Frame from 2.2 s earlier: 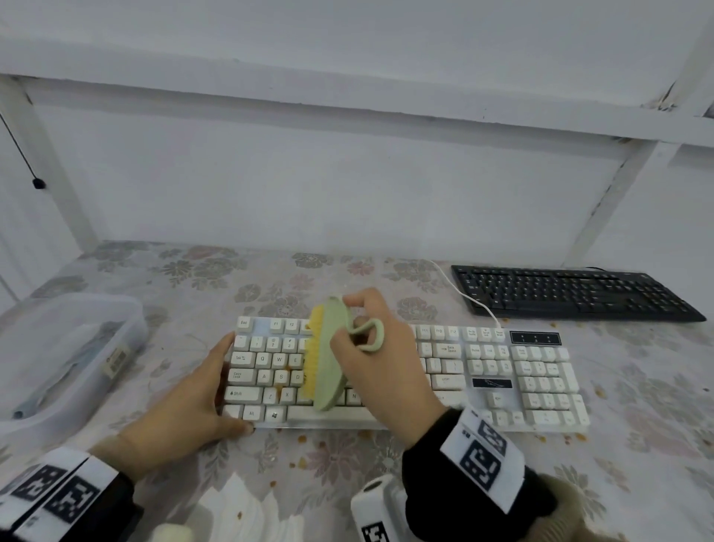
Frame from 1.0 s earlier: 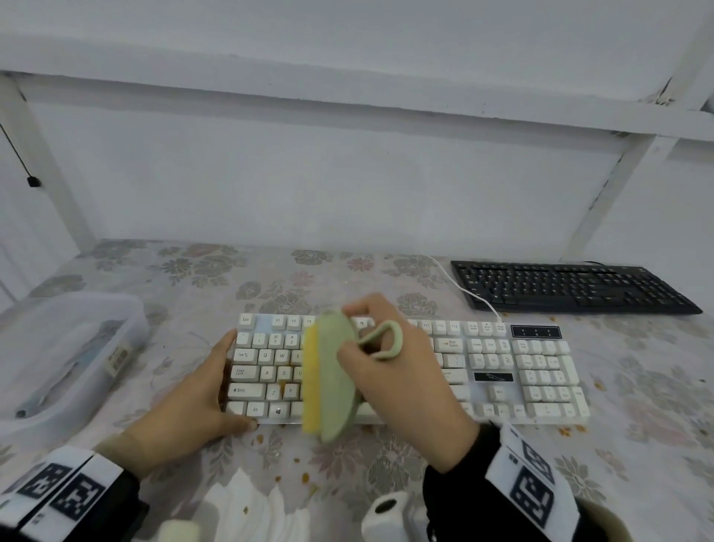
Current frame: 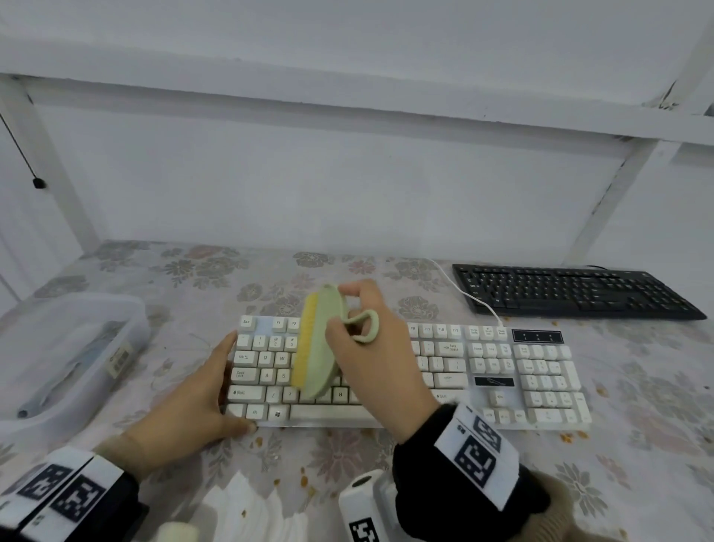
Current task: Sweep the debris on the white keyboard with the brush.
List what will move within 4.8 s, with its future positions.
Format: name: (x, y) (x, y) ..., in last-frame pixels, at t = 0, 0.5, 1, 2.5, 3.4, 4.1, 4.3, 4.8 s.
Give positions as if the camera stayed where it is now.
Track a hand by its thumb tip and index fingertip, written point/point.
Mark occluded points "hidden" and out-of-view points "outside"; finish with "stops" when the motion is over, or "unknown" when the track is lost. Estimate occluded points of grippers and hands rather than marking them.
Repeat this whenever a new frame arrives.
green brush with yellow bristles: (318, 342) (323, 371) (306, 395) (289, 382) (287, 413) (268, 396) stops
right hand: (333, 318)/(327, 295) (338, 336)/(328, 317) (318, 368)/(311, 349) (298, 354)/(293, 335) (295, 374)/(289, 357) (274, 364)/(270, 342) (277, 342)/(270, 325) (277, 361)/(274, 342)

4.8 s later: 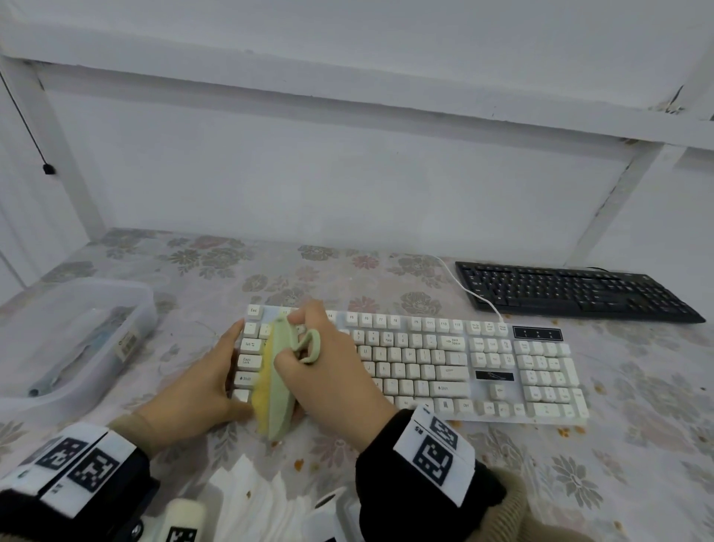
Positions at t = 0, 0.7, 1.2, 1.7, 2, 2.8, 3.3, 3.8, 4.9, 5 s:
green brush with yellow bristles: (276, 378) (272, 364) (319, 299) (318, 315) (321, 317) (308, 319) (331, 316) (379, 321) (474, 319) (476, 326)
right hand: (285, 347)/(283, 329) (282, 341)/(280, 318) (309, 290)/(307, 268) (303, 312)/(312, 320) (320, 313)/(311, 319) (304, 322)/(298, 319) (334, 316)/(336, 325) (383, 322)/(384, 328) (484, 315)/(488, 320) (487, 321)/(491, 326)

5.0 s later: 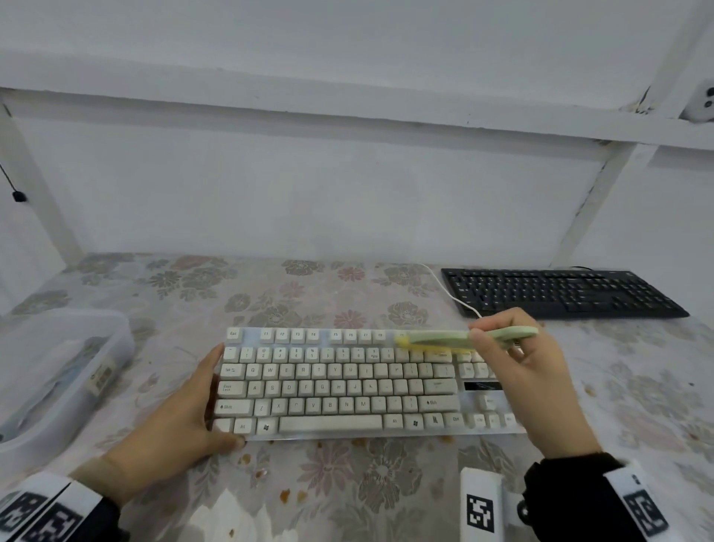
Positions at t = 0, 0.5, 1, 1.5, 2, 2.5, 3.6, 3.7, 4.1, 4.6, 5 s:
green brush with yellow bristles: (460, 339) (521, 336) (539, 330) (560, 335) (365, 337) (263, 360) (310, 358) (338, 358) (349, 355) (364, 356) (404, 356)
right hand: (471, 333)/(475, 338) (529, 327)/(536, 330) (550, 319)/(557, 324) (573, 323)/(580, 331) (357, 325)/(361, 334) (268, 367)/(267, 362) (309, 351)/(316, 355) (336, 352)/(337, 357) (346, 352)/(348, 357) (376, 346)/(383, 358) (413, 346)/(419, 355)

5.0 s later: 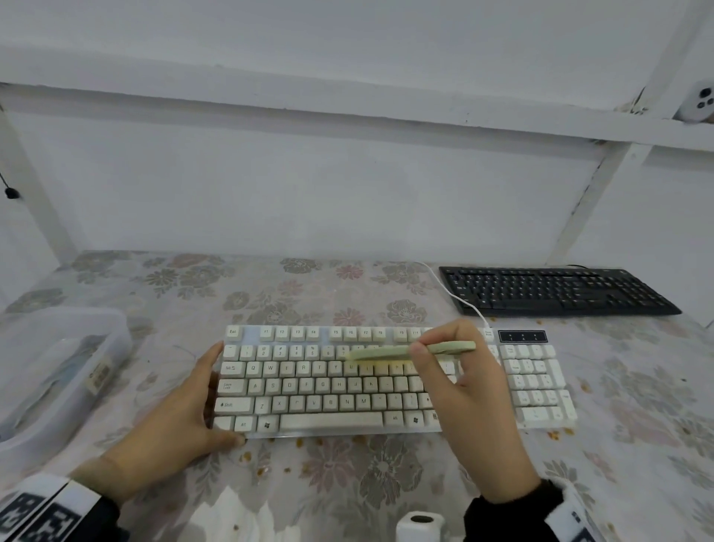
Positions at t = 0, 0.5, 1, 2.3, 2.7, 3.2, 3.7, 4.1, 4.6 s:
green brush with yellow bristles: (406, 353) (455, 350) (515, 348) (563, 352) (575, 353) (317, 365) (291, 374) (280, 371) (314, 372)
right hand: (414, 344)/(421, 351) (463, 337)/(471, 346) (523, 337)/(531, 345) (579, 341)/(587, 348) (593, 343)/(601, 348) (307, 356)/(317, 366) (290, 380)/(292, 375) (281, 377)/(284, 374) (309, 374)/(315, 373)

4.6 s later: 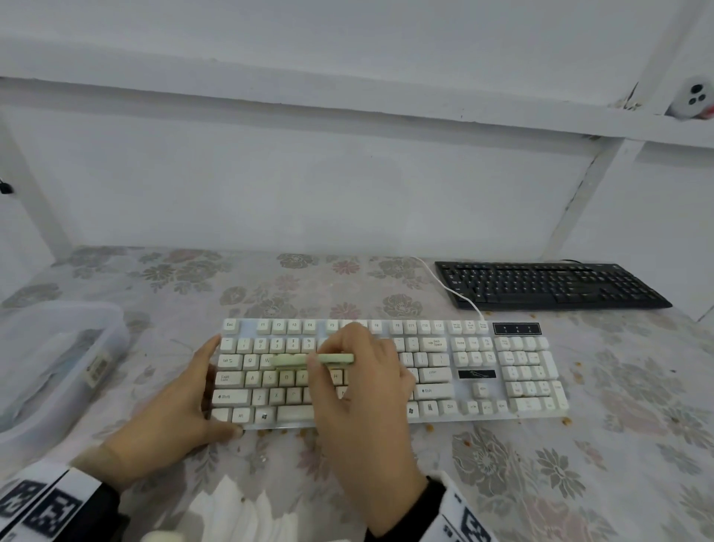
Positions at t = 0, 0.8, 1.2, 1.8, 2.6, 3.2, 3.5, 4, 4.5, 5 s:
green brush with yellow bristles: (310, 361) (372, 357) (426, 350) (425, 365) (491, 362) (523, 358) (573, 353) (573, 353) (563, 357) (401, 354)
left hand: (238, 433)/(233, 331) (240, 430)/(234, 333) (238, 429)/(238, 333) (242, 431)/(244, 336) (234, 433)/(241, 338) (237, 432)/(245, 340) (238, 431)/(246, 338) (239, 433)/(240, 332) (239, 430)/(242, 336) (238, 432)/(243, 340)
right hand: (306, 363)/(311, 363) (366, 354)/(377, 360) (424, 342)/(433, 353) (436, 358)/(444, 366) (505, 355)/(514, 362) (530, 350)/(543, 358) (577, 344)/(587, 350) (581, 347)/(591, 352) (579, 349)/(589, 354) (391, 346)/(400, 357)

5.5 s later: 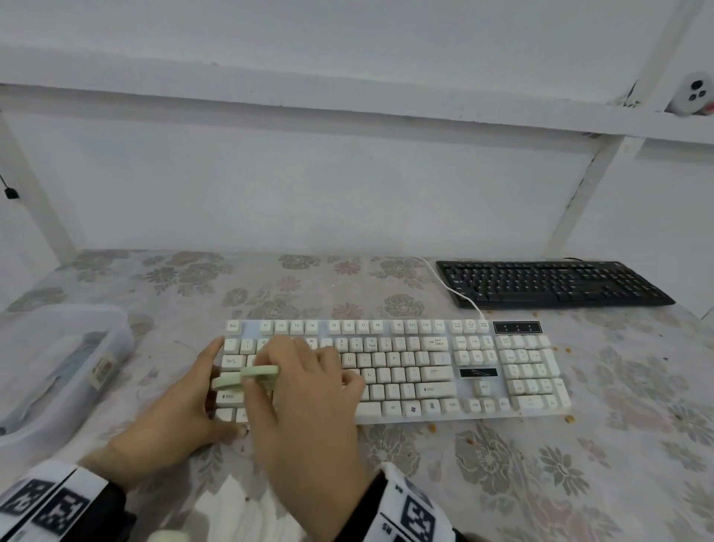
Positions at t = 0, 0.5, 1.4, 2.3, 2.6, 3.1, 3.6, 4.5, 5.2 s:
green brush with yellow bristles: (244, 377) (267, 375) (331, 380) (397, 363) (415, 378) (462, 366) (510, 358) (534, 373) (588, 367)
right hand: (251, 380)/(252, 369) (262, 372)/(266, 368) (337, 376)/(335, 372) (397, 354)/(405, 361) (421, 370)/(430, 376) (463, 357)/(473, 367) (523, 349)/(533, 357) (547, 362)/(557, 372) (591, 362)/(602, 367)

